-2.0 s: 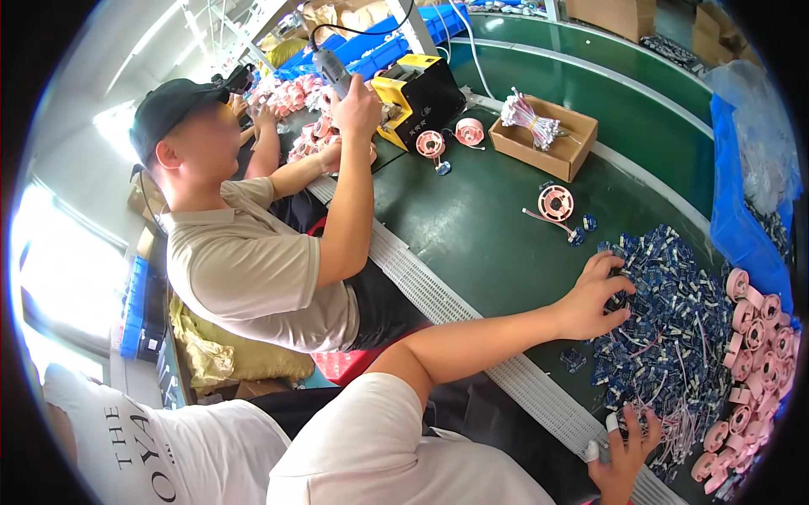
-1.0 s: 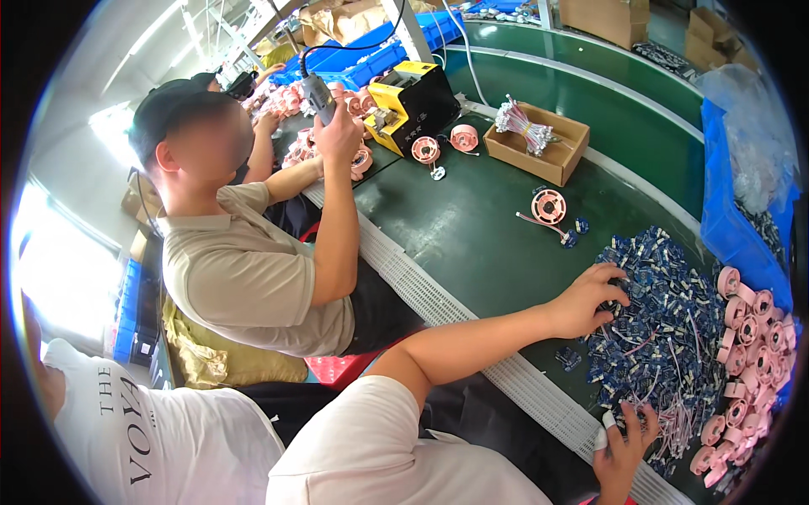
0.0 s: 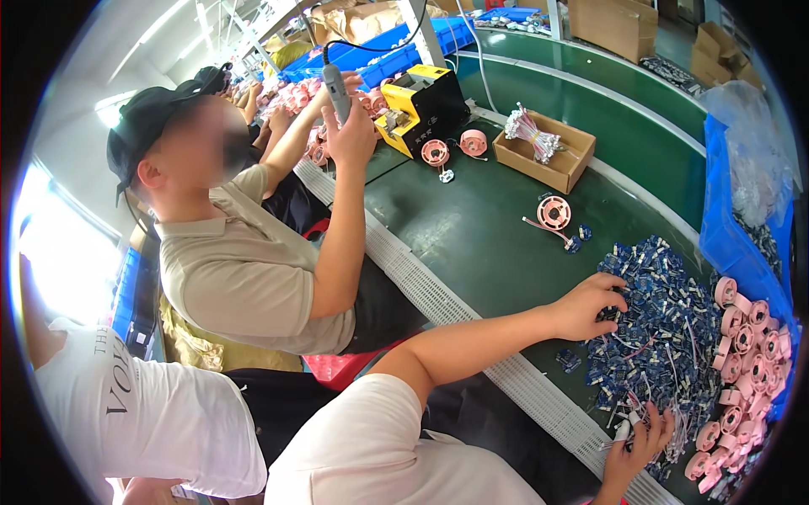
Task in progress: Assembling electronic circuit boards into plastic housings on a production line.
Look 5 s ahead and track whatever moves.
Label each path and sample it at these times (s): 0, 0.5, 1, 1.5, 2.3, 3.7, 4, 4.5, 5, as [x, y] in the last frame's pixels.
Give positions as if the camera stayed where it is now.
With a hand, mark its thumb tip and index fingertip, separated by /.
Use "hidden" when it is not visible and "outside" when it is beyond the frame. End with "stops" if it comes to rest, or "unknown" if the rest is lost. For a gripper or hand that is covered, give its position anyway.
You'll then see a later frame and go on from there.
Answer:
small blue circuit board: hidden hidden hidden hidden hidden [630, 368] [634, 309] [632, 285] [626, 286]
left hand: [610, 329]/[622, 310] [610, 331]/[623, 311] [608, 337]/[623, 312] [610, 337]/[624, 312] [600, 325]/[616, 302] [617, 385]/[632, 370] [633, 328]/[642, 308] [632, 301]/[637, 282] [624, 297]/[630, 288]
right hand: [631, 426]/[637, 420] [638, 429]/[645, 424] [635, 420]/[642, 420] [637, 417]/[645, 418] [644, 420]/[655, 413] [639, 405]/[649, 393] [650, 418]/[646, 403] [663, 406]/[665, 390] [657, 405]/[661, 392]

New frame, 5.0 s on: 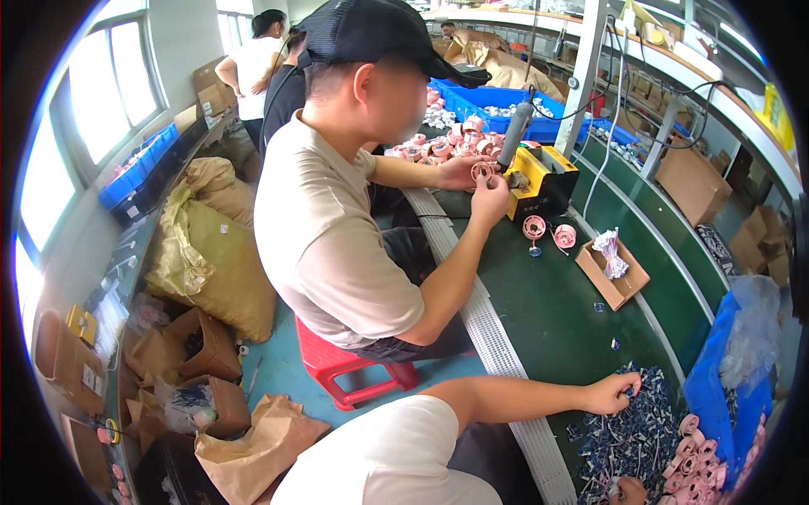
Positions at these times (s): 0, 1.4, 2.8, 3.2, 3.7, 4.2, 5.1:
small blue circuit board: [628, 391] [622, 391] [609, 450] [613, 446] [612, 434] [613, 454] hidden
left hand: [623, 399]/[631, 394] [616, 391]/[628, 391] [610, 446]/[613, 439] [614, 442]/[617, 436] [609, 435]/[617, 432] [606, 455]/[613, 451] [578, 237]/[565, 208]
right hand: [614, 489]/[619, 480] outside/[613, 498] [621, 456]/[625, 449] [632, 455]/[637, 448] [609, 451]/[618, 445] [604, 464]/[612, 462] [615, 459]/[618, 458]

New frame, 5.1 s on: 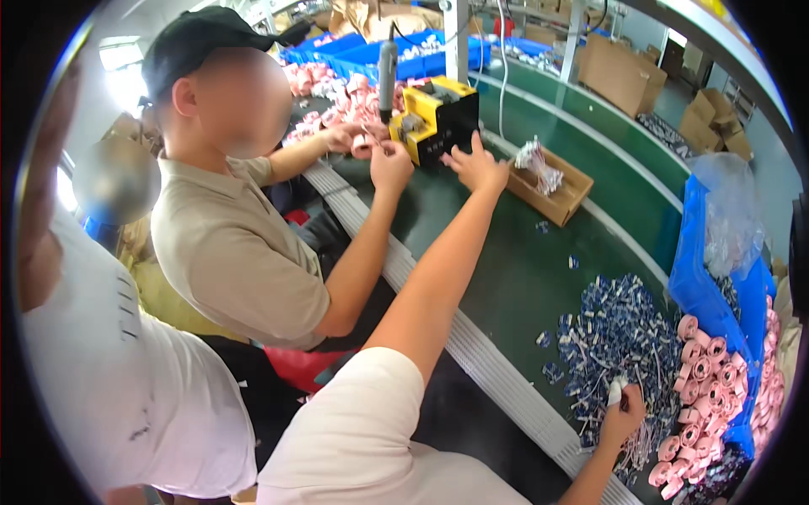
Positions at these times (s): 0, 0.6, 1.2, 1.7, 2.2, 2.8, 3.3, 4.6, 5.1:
pink housing with wired circuit board: [483, 160] [480, 157] [532, 195] [534, 210] [532, 207] [535, 211] [544, 210] hidden hidden
left hand: [500, 160]/[476, 134] [492, 152]/[474, 148] [551, 201]/[509, 188] [555, 216]/[515, 207] [555, 215]/[519, 211] [553, 209]/[526, 221] [558, 209]/[536, 218] [492, 191]/[490, 180] [495, 190]/[495, 179]

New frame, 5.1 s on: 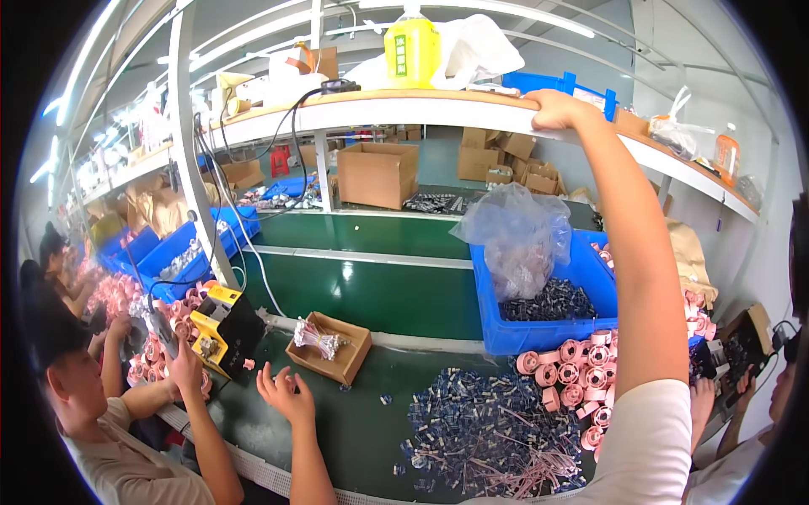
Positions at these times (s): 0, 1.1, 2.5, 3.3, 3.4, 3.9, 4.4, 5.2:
short wire with white connectors: hidden [350, 368] [257, 440] [280, 471] [277, 474] [272, 487] [280, 486] [239, 443]
left hand: [294, 378]/[287, 371] [351, 404]/[319, 353] [242, 445]/[211, 415] [282, 498]/[261, 495] [277, 499]/[266, 502] outside outside [242, 459]/[218, 456]
right hand: [542, 124]/[525, 105] [403, 370]/[382, 334] [318, 419]/[290, 405] [283, 474]/[271, 453] [280, 478]/[266, 454] [276, 493]/[259, 459] [276, 489]/[258, 455] [277, 450]/[256, 427]

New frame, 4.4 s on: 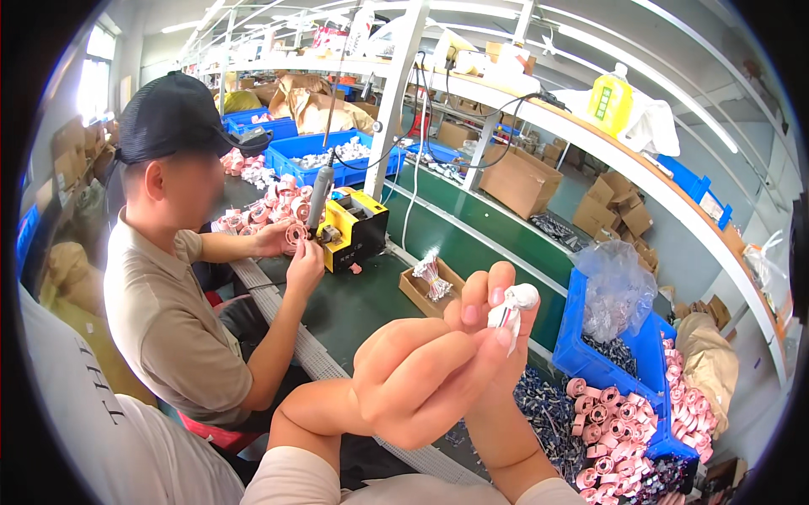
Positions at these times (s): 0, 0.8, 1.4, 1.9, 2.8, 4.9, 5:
short wire with white connectors: [504, 317] [472, 280] [414, 272] [431, 281] [728, 212] hidden hidden
left hand: [458, 353]/[501, 335] [459, 294]/[463, 277] [451, 271]/[452, 269] [455, 280]/[459, 276] [456, 355]/[461, 347] [427, 338]/[432, 343] [431, 340]/[436, 346]
right hand: [498, 319]/[495, 289] [492, 299]/[490, 275] [492, 291]/[474, 271] [485, 286]/[476, 274] [729, 231]/[732, 230] [668, 367]/[665, 360] [672, 351]/[669, 342]

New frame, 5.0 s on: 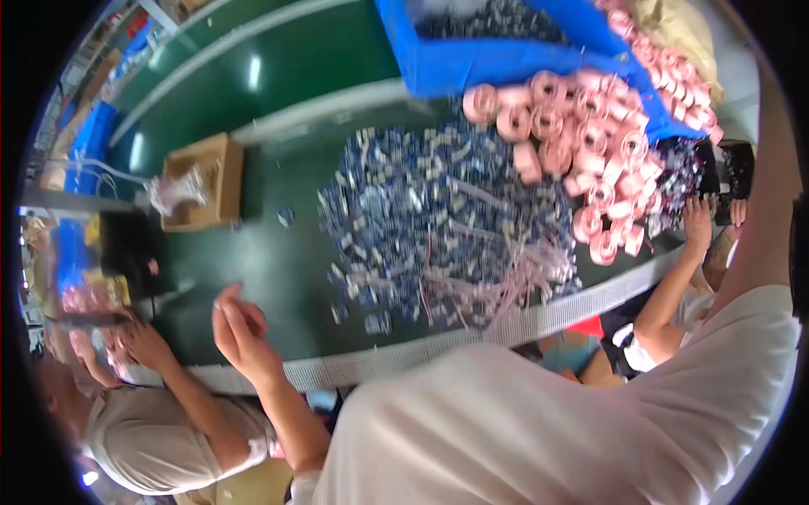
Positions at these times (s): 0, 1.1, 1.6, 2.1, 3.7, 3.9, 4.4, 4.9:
short wire with white connectors: hidden [79, 429] hidden [91, 390] hidden hidden hidden hidden

